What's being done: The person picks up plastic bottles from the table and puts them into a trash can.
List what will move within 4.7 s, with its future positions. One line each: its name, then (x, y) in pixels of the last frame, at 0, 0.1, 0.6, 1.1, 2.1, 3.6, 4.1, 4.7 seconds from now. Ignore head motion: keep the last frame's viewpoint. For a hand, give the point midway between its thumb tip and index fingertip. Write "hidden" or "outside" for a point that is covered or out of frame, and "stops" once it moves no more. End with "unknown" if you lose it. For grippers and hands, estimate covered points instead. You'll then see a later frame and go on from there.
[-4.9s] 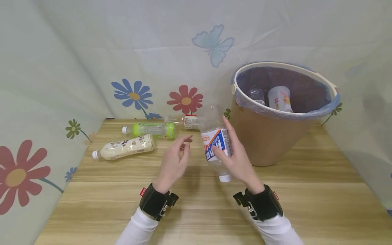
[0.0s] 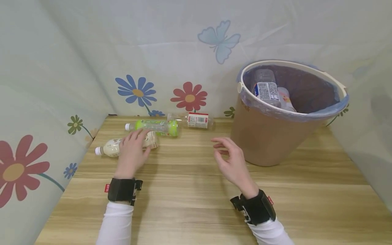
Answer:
cream-colored bottle: (127, 144) (127, 144) (129, 144) (145, 146) hidden (180, 149) (196, 141) (203, 146)
left hand: (154, 138) (151, 139) (139, 142) (156, 145) unknown

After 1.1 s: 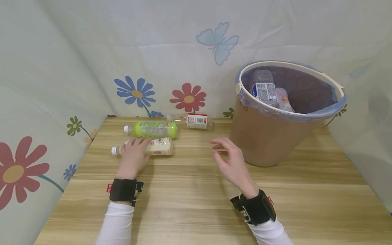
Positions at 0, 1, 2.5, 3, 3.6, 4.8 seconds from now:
cream-colored bottle: (145, 147) hidden (179, 149) (194, 142) (201, 146) (207, 147)

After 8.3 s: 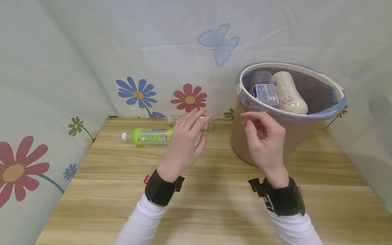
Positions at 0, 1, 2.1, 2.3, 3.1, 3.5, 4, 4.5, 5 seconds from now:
bottle with green label: (151, 136) (151, 136) (152, 136) (152, 136) (158, 145) (159, 146) (174, 139) (196, 133) (206, 139)
left hand: (211, 124) (165, 130) (159, 135) (159, 136) (168, 142) (169, 145) (178, 138) (199, 132) (207, 133)
right hand: (248, 119) (220, 140) (217, 143) (217, 142) (217, 143) (216, 143) (218, 142) (218, 141) (218, 138)

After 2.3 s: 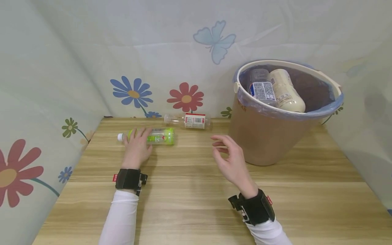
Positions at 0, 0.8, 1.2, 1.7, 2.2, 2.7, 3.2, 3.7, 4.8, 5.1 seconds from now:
bottle with green label: (148, 136) (155, 146) (156, 147) (171, 140) (193, 133) (204, 140) (206, 143) (207, 145) (215, 143) (229, 118)
left hand: (156, 136) (165, 142) (166, 145) (175, 138) (196, 132) (205, 133) (204, 133) (203, 134) (200, 134) (213, 127)
right hand: (214, 142) (214, 142) (214, 143) (215, 142) (215, 140) (215, 137) (215, 136) (214, 137) (217, 136) (230, 113)

